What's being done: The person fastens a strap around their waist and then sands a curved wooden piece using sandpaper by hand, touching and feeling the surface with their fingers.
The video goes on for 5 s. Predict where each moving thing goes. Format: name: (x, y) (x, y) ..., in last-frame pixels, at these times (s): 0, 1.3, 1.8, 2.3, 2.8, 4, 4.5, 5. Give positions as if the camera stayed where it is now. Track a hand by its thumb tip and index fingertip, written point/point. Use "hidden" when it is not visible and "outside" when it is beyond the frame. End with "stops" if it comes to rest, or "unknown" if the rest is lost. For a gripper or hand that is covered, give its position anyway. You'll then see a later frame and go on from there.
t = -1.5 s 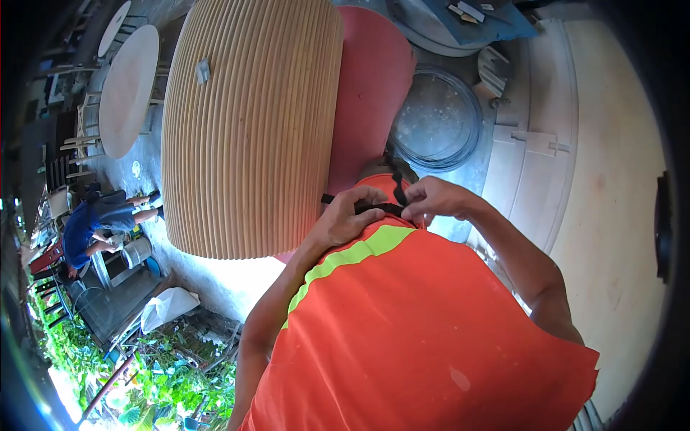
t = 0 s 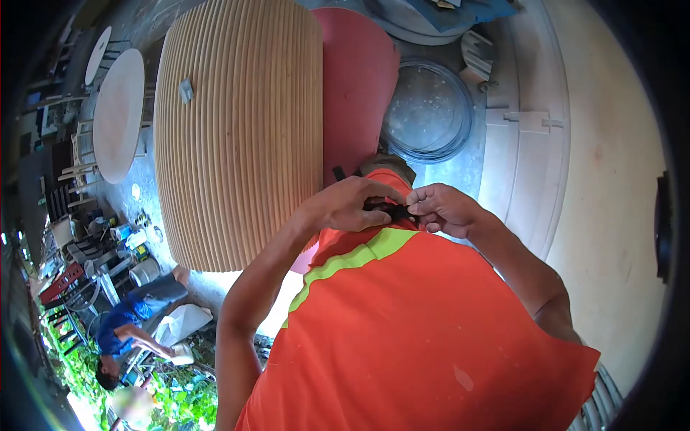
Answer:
left hand: (388, 220)/(396, 203) (400, 214)/(397, 195) (396, 215)/(391, 200) (379, 194)/(385, 188) (414, 167)/(419, 162) (413, 181)/(423, 173) (384, 208)/(387, 201) (389, 213)/(391, 197)
right hand: (409, 206)/(412, 208) (409, 199)/(406, 208) (406, 198)/(399, 191) (395, 195)/(387, 182) (407, 190)/(404, 191) (408, 203)/(403, 206) (416, 201)/(409, 207) (405, 204)/(399, 210)

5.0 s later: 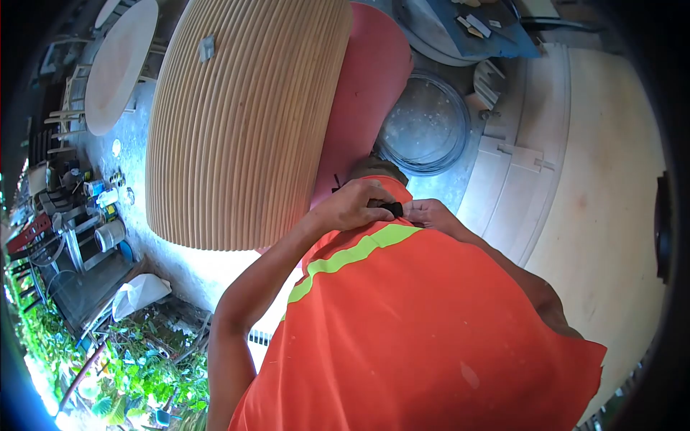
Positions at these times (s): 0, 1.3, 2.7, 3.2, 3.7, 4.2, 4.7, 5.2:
left hand: (389, 219)/(393, 203) (371, 187)/(385, 178) (261, 224)/(264, 216) (210, 192)/(208, 185) (211, 113)/(204, 107) (236, 149)/(197, 152) (218, 189)/(186, 192) (212, 217)/(184, 218)
right hand: (403, 212)/(396, 217) (383, 201)/(384, 209) (504, 120)/(504, 119) (248, 27)/(244, 9) (221, 51)/(204, 53) (214, 57)/(203, 58) (212, 72)/(199, 74) (223, 50)/(208, 52)

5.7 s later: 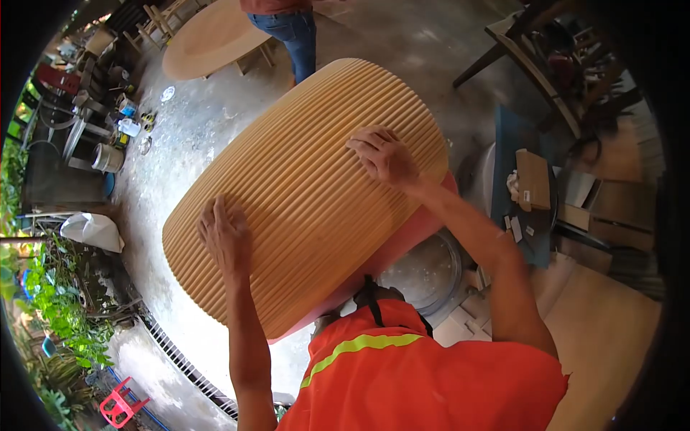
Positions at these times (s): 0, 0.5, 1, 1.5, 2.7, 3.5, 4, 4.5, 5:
small folded gray sandpaper: (351, 143) (403, 94) (408, 92) stops
right hand: (362, 153)/(353, 139) (411, 102)/(403, 94) (417, 99)/(407, 92) stops

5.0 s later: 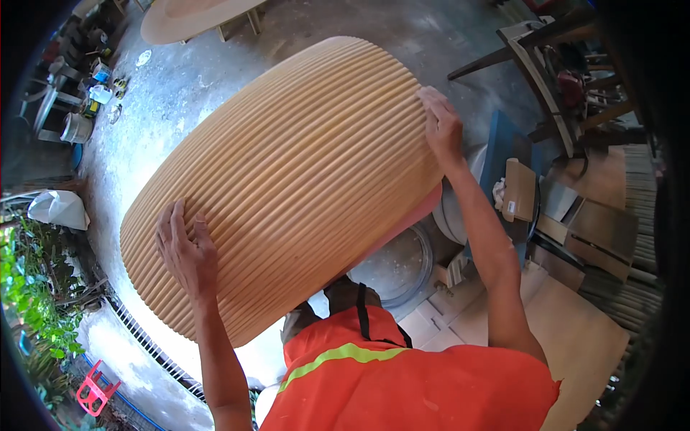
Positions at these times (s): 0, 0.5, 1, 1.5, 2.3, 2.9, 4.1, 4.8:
small folded gray sandpaper: (422, 93) (424, 93) (416, 93) (408, 102) hidden hidden hidden hidden
left hand: (195, 215)/(178, 201) (198, 216)/(180, 203) (196, 214)/(178, 201) (197, 216)/(179, 202) (203, 216)/(184, 202) (277, 430)/outside (268, 425)/(268, 428) (190, 422)/(193, 417)
right hand: (430, 104)/(420, 91) (430, 105)/(422, 92) (428, 107)/(416, 94) (423, 108)/(413, 96) (416, 120)/(405, 100) (425, 77)/(420, 64) (424, 93)/(417, 77) (419, 80)/(414, 66)

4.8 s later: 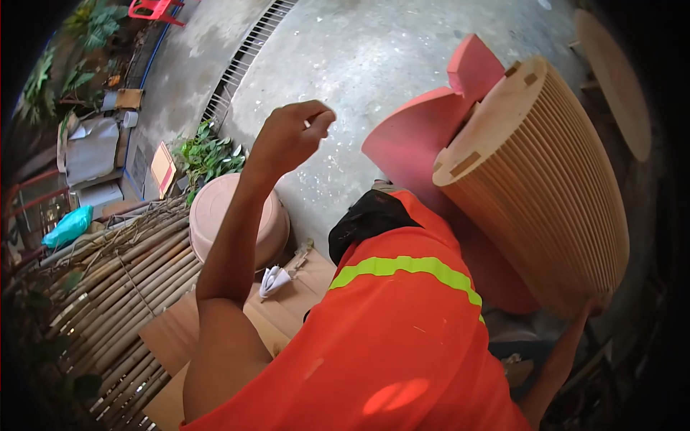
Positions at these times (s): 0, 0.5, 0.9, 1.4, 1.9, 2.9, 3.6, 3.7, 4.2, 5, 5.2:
left hand: (330, 115)/(330, 118) (347, 186)/(344, 188) (348, 197)/(350, 205) (606, 143)/(608, 137) (605, 163)/(604, 154) stops

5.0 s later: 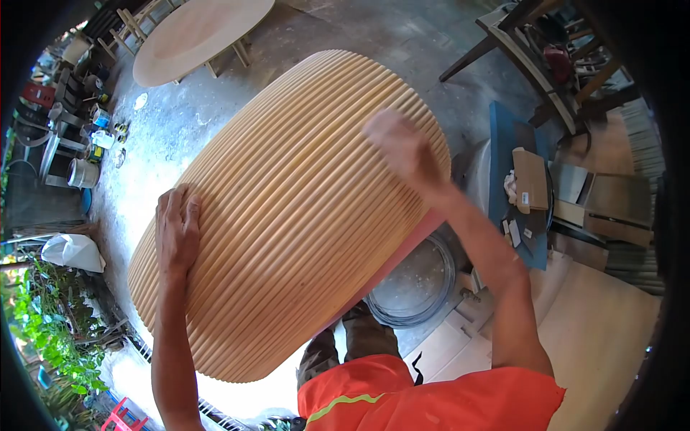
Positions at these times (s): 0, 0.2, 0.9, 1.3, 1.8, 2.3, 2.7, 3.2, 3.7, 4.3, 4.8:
small folded gray sandpaper: hidden (399, 100) (383, 117) (381, 119) (369, 127) hidden hidden hidden (363, 134) (368, 130) (371, 128)
large curved ribbed wooden piece: (289, 210) (289, 210) (289, 210) (287, 215) (280, 223) (270, 236) stops
right hand: (389, 127)/(379, 117) (408, 109)/(397, 99) (390, 121)/(383, 115) (392, 125)/(382, 112) (384, 127)/(367, 120) (373, 145)/(351, 136) (380, 146)/(359, 138) (366, 157)/(343, 148) (383, 136)/(368, 127) (354, 163)/(333, 157) (388, 136)/(368, 126)

